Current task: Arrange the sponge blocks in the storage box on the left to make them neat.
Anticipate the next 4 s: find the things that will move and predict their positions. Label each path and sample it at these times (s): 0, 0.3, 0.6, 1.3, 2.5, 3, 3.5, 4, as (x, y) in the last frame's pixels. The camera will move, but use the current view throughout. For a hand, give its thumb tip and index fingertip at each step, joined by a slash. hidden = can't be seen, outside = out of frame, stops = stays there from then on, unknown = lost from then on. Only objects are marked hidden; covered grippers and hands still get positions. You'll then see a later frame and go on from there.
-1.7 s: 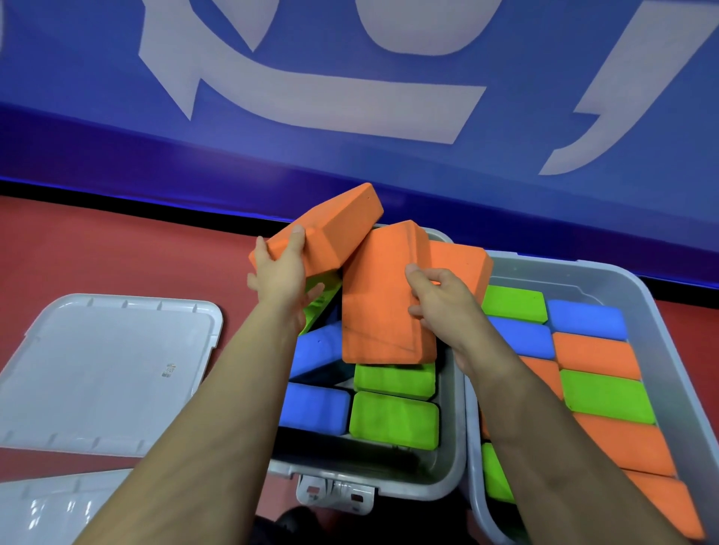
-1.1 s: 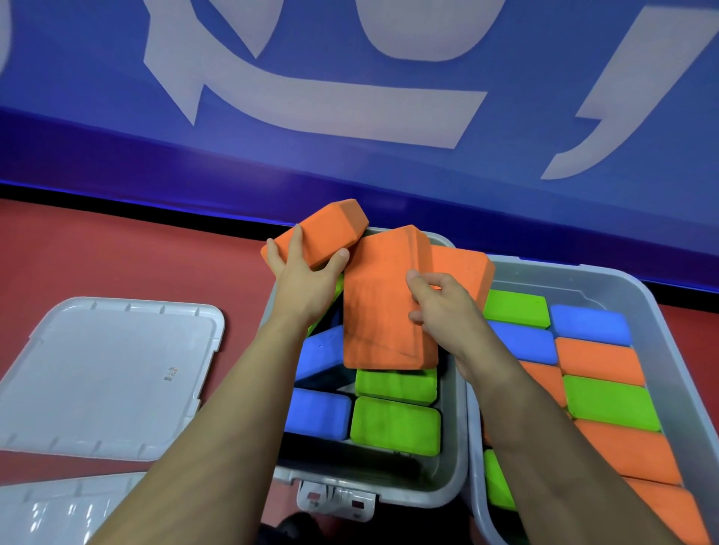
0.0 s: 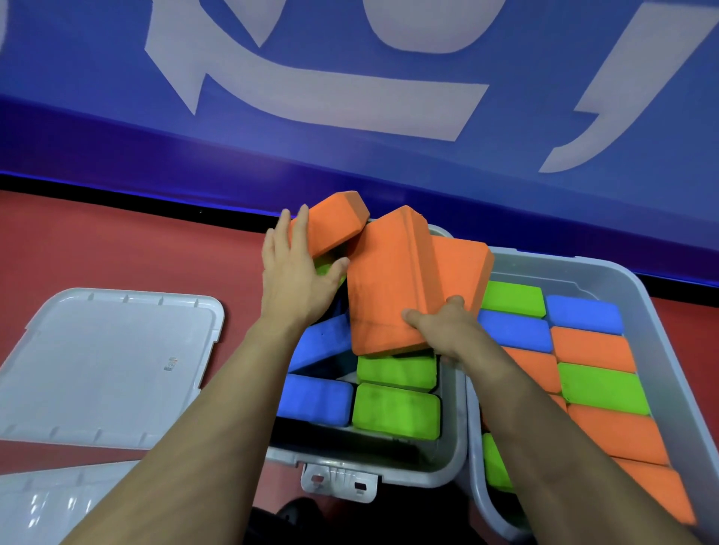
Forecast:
orange sponge block: (328, 222) (323, 225) (322, 227) (333, 235) (330, 243) stops
orange sponge block with dark line: (392, 282) (437, 247) (418, 241) (427, 239) stops
left hand: (344, 259)/(302, 210) (344, 274)/(302, 230) (349, 277)/(310, 233) (337, 279)/(318, 260) (329, 364)/(324, 325) (331, 362)/(328, 320) (331, 361)/(329, 317) (327, 368)/(338, 321)
right hand: (398, 309)/(445, 308) (450, 260)/(469, 288) (450, 255)/(461, 273) (450, 263)/(466, 269) (374, 375)/(384, 343) (368, 376)/(385, 339) (366, 382)/(379, 333) (363, 366)/(371, 327)

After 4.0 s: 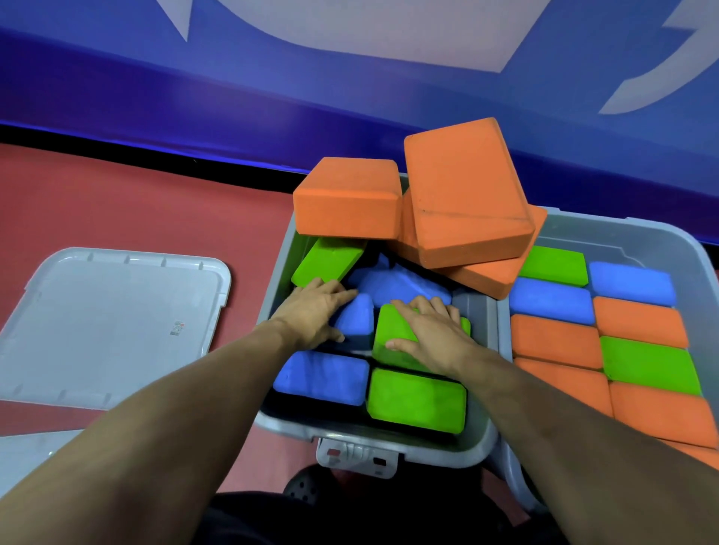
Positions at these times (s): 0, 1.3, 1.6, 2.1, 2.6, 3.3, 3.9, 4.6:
blue sponge block: (346, 319) (345, 333) (347, 328) (347, 323) (344, 336) (345, 327) (345, 325) (340, 323)
green sponge block: (416, 335) (418, 341) (418, 333) (419, 325) (419, 328) (419, 322) (419, 318) (411, 329)
green sponge block: (327, 262) (327, 262) (327, 262) (327, 262) (327, 262) (327, 262) (327, 262) (341, 254)
left hand: (345, 337)/(356, 287) (364, 354)/(359, 307) (367, 342)/(356, 302) (369, 335)/(354, 299) (365, 339)/(345, 311) (368, 328)/(344, 304) (360, 309)/(347, 298) (358, 269)/(323, 239)
right hand: (385, 337)/(393, 294) (380, 382)/(392, 309) (382, 365)/(393, 304) (386, 354)/(396, 299) (380, 361)/(392, 302) (382, 353)/(393, 297) (382, 350)/(390, 300) (415, 275)/(447, 305)

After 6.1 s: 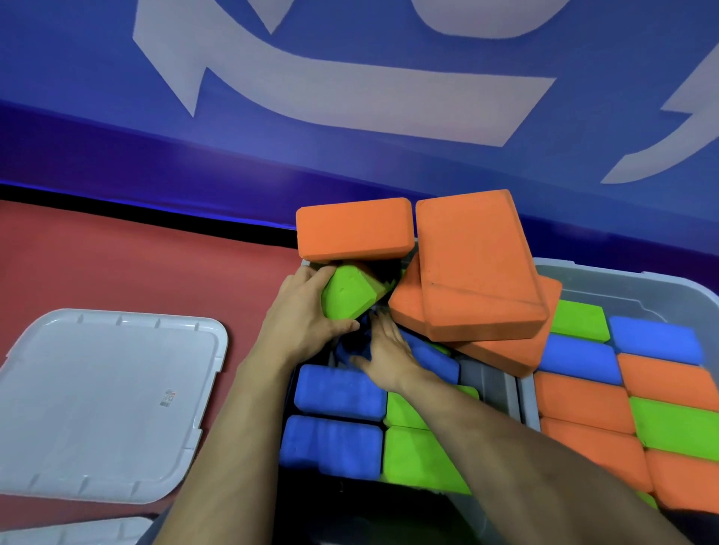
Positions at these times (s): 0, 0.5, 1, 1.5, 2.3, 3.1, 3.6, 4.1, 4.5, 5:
orange sponge block: (355, 229) (355, 229) (355, 229) (355, 229) (355, 229) (355, 229) (355, 229) (350, 267) (346, 271) (310, 231)
green sponge block: (352, 291) (353, 290) (351, 288) (351, 287) (355, 297) (358, 314) (353, 327) (340, 331) stops
blue sponge block: (418, 355) (363, 352) (350, 362) (362, 355) (397, 362) (419, 365) (438, 365) stops
left hand: (358, 323)/(340, 266) (360, 320)/(341, 268) (358, 315)/(341, 262) (357, 315)/(340, 264) (360, 326)/(343, 270) (359, 341)/(352, 285) (356, 359)/(363, 302) (338, 267)/(341, 283) (296, 234)/(320, 274) (269, 234)/(285, 246)
right hand: (349, 355)/(376, 309) (352, 360)/(366, 331) (360, 367)/(336, 345) (354, 368)/(368, 319) (400, 388)/(421, 357) (431, 382)/(432, 338) (365, 360)/(381, 307) (357, 352)/(377, 307) (357, 362)/(375, 299) (366, 361)/(376, 308)

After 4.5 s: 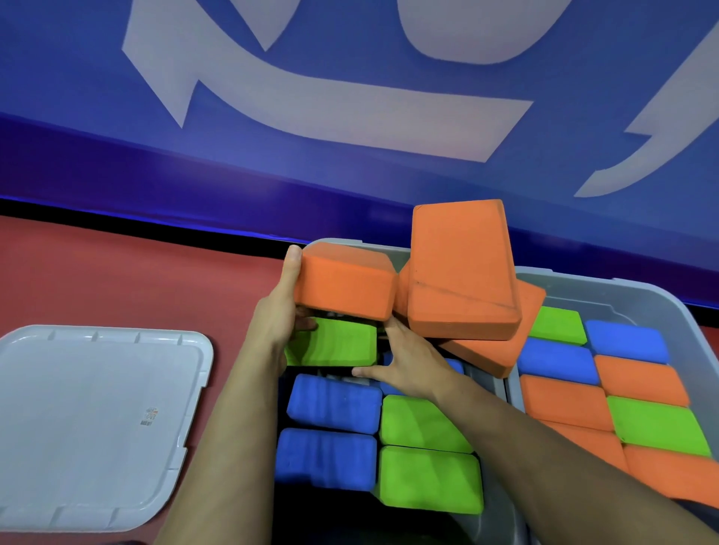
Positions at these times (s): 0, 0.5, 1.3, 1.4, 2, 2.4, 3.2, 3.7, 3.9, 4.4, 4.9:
orange sponge block: (345, 281) (309, 242) (308, 243) (309, 245) (310, 263) (325, 282) (365, 290) (368, 300) (371, 304) (371, 312) (372, 306)
orange sponge block with dark line: (463, 270) (463, 270) (463, 270) (463, 270) (463, 270) (463, 270) (467, 266) (471, 264) (470, 262) stops
green sponge block: (333, 343) (339, 342) (340, 351) (343, 352) (339, 363) (347, 361) stops
left hand: (294, 245)/(314, 284) (266, 245)/(281, 257) (275, 252)/(285, 260) (275, 253)/(286, 261) (294, 261)/(271, 266) (316, 260)/(271, 235) (361, 294)/(340, 247) (374, 300)/(380, 254) (369, 320)/(378, 271) (378, 317)/(375, 293) (379, 325)/(375, 286)
right hand: (352, 371)/(368, 308) (361, 369)/(369, 317) (356, 360)/(368, 334) (359, 360)/(370, 335) (350, 375)/(371, 329) (411, 301)/(421, 291) (463, 320)/(497, 269) (467, 318)/(498, 266) (467, 318)/(497, 264) (469, 314)/(498, 262) (472, 308)/(500, 258)

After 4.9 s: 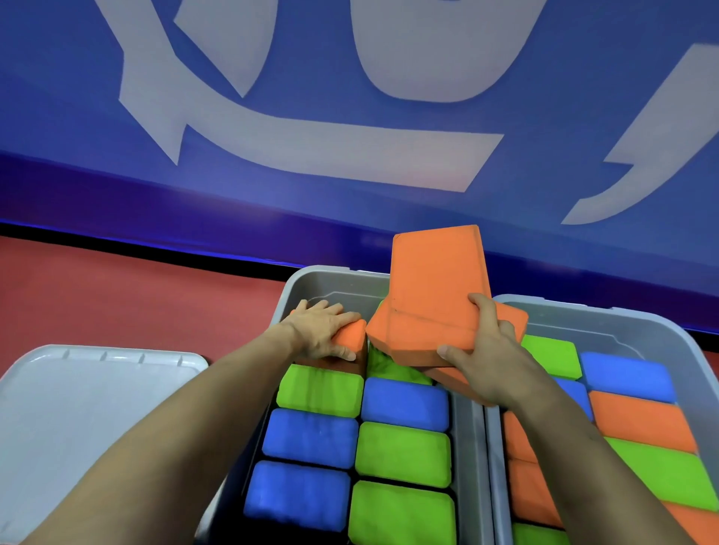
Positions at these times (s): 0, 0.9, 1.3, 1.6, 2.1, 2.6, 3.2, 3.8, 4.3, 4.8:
orange sponge block with dark line: (438, 294) (440, 298) (451, 298) (465, 298) (392, 360) (327, 425) (332, 417) (330, 424) (325, 427) (363, 345)
orange sponge block: (453, 371) (453, 371) (478, 384) (440, 388) (296, 478) (285, 538) stops
green sponge block: (395, 369) (395, 369) (395, 369) (395, 369) (395, 369) (404, 341) (406, 350) (398, 358) (402, 363) (402, 363)
left hand: (357, 356)/(358, 315) (348, 331)/(356, 326) (391, 316)/(382, 335) (369, 313)/(355, 326) (273, 326)/(292, 338) (349, 338)/(318, 310) (351, 332)/(321, 307) (350, 334)/(321, 310) (332, 326)/(293, 329) (298, 307)/(294, 317)
right hand: (441, 345)/(472, 293) (440, 336)/(475, 297) (459, 322)/(502, 302) (492, 310)/(524, 297) (436, 370)/(442, 340) (395, 349)/(407, 332) (386, 349)/(401, 336) (385, 355)/(392, 359) (369, 440)/(384, 415) (434, 325)/(442, 288)

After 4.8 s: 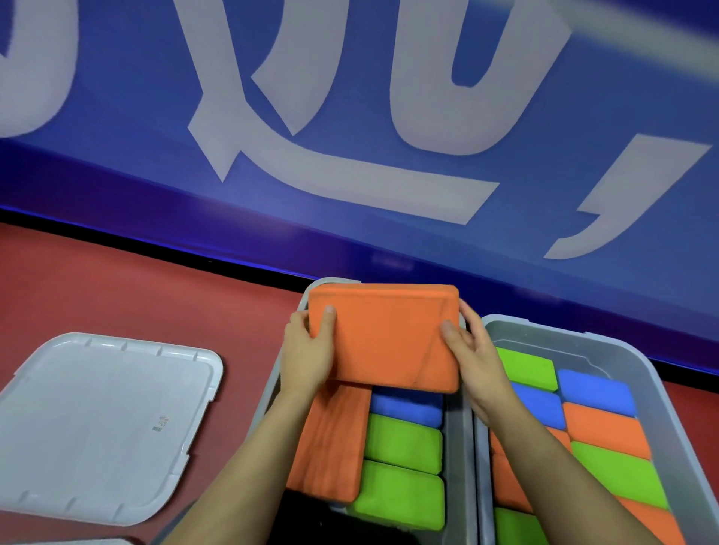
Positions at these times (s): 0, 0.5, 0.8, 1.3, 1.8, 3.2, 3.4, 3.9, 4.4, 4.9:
orange sponge block with dark line: (384, 336) (417, 310) (415, 320) (402, 334) (399, 331) (385, 332) stops
orange sponge block: (333, 440) (333, 440) (333, 440) (333, 440) (328, 389) (346, 267) (330, 259) (326, 261) (329, 264) (325, 281)
left hand: (329, 306)/(322, 315) (364, 364)/(335, 338) (366, 364)/(336, 344) (367, 359)/(336, 346) (367, 357)/(337, 350) (335, 381)/(319, 350) (332, 381)/(307, 346) stops
right hand: (440, 325)/(447, 298) (419, 313)/(428, 266) (405, 319)/(407, 278) (393, 335)/(394, 314) (395, 337)/(406, 314) (367, 293)/(393, 258) (354, 286)/(378, 251) (361, 280)/(386, 248) (374, 288)/(400, 262) (353, 305)/(368, 273)

